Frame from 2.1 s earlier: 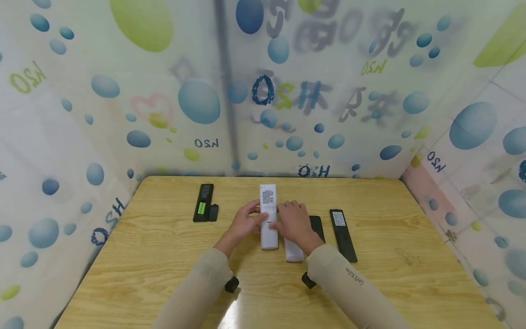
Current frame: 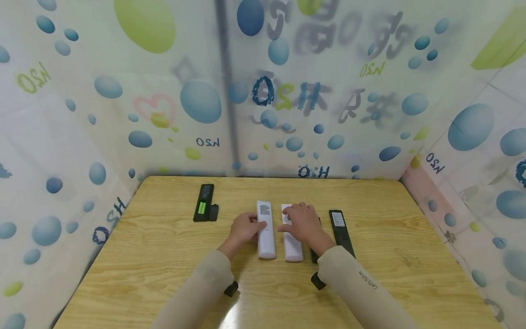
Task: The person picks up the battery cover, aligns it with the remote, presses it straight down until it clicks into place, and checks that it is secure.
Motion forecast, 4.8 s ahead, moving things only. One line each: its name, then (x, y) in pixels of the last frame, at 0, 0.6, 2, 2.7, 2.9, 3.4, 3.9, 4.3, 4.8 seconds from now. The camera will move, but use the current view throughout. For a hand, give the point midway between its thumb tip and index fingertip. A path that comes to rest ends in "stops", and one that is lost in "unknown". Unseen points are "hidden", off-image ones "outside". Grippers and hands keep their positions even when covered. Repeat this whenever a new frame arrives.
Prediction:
black remote with green batteries: (204, 203) (204, 203) (204, 203) (204, 202) (204, 202) (205, 202) (207, 204) (217, 201) (233, 206)
black battery cover: (214, 213) (214, 213) (214, 213) (213, 212) (213, 212) (216, 218) (221, 222) (235, 218) (253, 217)
left hand: (259, 221) (255, 221) (190, 197) (196, 193) (197, 193) (200, 195) (202, 194) (210, 190) (227, 196)
right hand: (276, 222) (274, 222) (218, 220) (210, 210) (209, 210) (212, 217) (216, 215) (229, 213) (248, 212)

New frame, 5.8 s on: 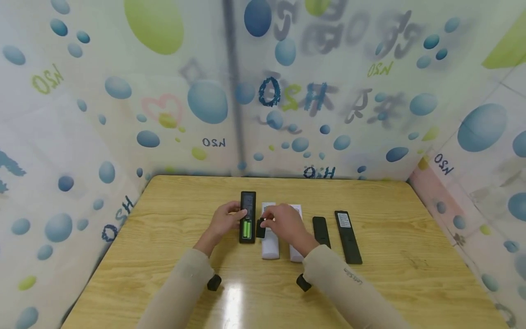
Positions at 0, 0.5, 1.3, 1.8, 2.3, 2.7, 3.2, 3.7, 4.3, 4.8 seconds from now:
black battery cover: (261, 228) (249, 229) stops
right hand: (257, 222) (245, 222) (242, 224) (242, 223) (245, 224) (248, 221) stops

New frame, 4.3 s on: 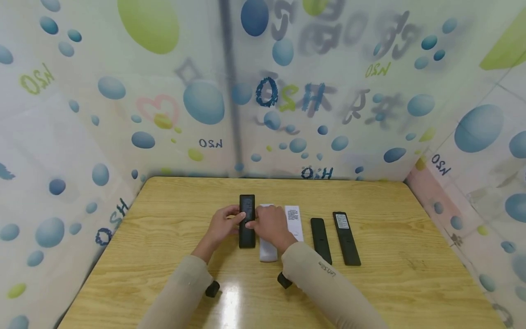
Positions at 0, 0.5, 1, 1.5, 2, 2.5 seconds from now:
black remote with green batteries: (247, 220) (247, 220) (248, 221) (242, 227) (243, 233) (241, 235)
black battery cover: (247, 234) (247, 234) (248, 235) (242, 242) (242, 247) (241, 248)
left hand: (241, 210) (241, 210) (241, 210) (237, 216) (236, 223) (234, 224)

